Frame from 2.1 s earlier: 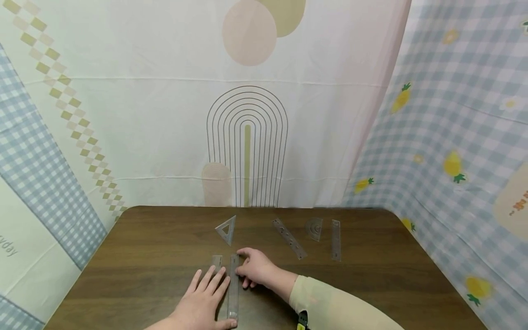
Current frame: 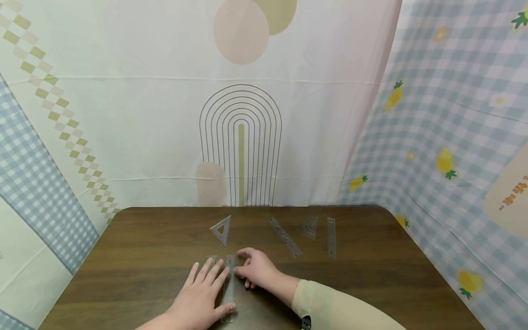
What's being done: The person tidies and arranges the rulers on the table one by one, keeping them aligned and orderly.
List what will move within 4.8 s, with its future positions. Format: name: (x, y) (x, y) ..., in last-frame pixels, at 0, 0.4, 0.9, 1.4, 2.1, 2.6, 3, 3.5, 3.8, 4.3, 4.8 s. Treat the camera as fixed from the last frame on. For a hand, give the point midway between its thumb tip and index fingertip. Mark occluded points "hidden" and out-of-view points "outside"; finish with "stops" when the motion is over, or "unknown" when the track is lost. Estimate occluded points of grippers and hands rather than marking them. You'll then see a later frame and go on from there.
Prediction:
left hand: (235, 285) (239, 281) (244, 278) unknown
right hand: (237, 262) (243, 261) (254, 261) (264, 263) (273, 256) (280, 247) (283, 243) (284, 238) (285, 234) (284, 229) (281, 225)

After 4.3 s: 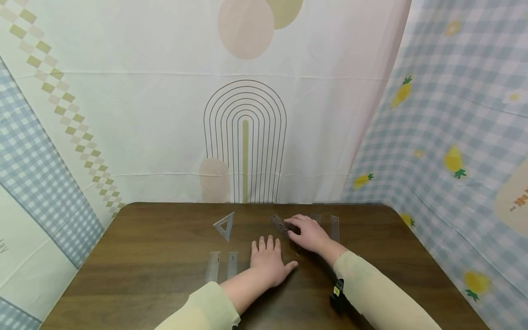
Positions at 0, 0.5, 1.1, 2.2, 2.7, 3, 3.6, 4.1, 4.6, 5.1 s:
clear stencil ruler with shape cutouts: (284, 229) (284, 229) (284, 229) (284, 229) (288, 226) (289, 225) stops
right hand: (287, 226) (284, 223) (280, 217) (278, 216) (278, 215) (278, 213) (279, 212) (280, 212) (283, 211) (285, 210)

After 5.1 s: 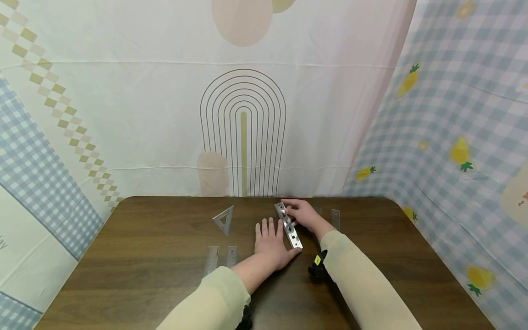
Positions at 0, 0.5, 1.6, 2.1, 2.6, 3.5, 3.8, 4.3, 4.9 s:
clear stencil ruler with shape cutouts: (289, 226) (287, 227) (280, 234) (275, 240) (269, 247) (260, 261) (258, 267) (255, 275) (252, 276)
right hand: (285, 204) (285, 205) (281, 210) (277, 214) (273, 220) (265, 232) (263, 236) (259, 244) (255, 245)

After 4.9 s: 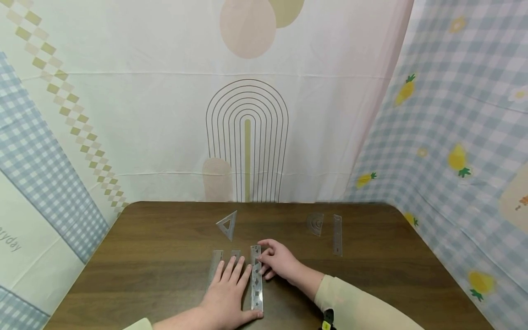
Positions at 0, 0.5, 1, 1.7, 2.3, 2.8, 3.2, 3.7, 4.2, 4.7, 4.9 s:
clear stencil ruler with shape cutouts: (257, 279) (253, 280) (251, 281) (251, 281) (252, 281) (253, 281) (253, 281) (255, 265) stops
right hand: (259, 249) (257, 254) (256, 256) (257, 255) (257, 255) (257, 256) (258, 255) (261, 252) (269, 247) (280, 243) (287, 242)

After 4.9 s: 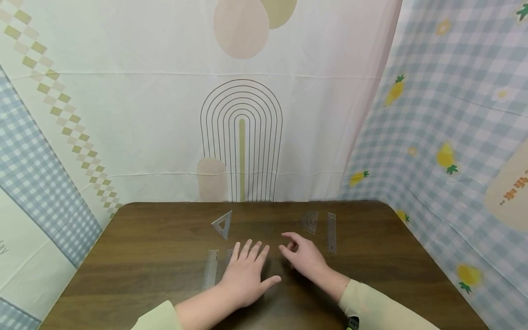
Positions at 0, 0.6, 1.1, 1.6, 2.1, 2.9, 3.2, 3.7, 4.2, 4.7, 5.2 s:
clear plastic straight ruler: (332, 233) (332, 233) (332, 233) (332, 233) (332, 233) (332, 233) (332, 233) (332, 233) (333, 220) stops
left hand: (276, 260) (287, 253) (300, 250) (312, 244) (321, 242) (331, 244) stops
right hand: (282, 240) (298, 235) (310, 230) (321, 225) (327, 221) (333, 216) stops

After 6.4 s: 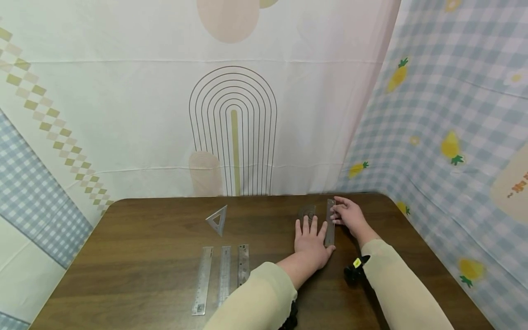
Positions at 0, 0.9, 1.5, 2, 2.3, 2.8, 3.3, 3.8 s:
clear plastic straight ruler: (330, 223) (328, 223) (322, 223) (314, 224) (308, 225) (298, 230) (288, 238) (282, 248)
right hand: (336, 201) (333, 202) (327, 200) (318, 201) (311, 202) (301, 206) (291, 213) (285, 222)

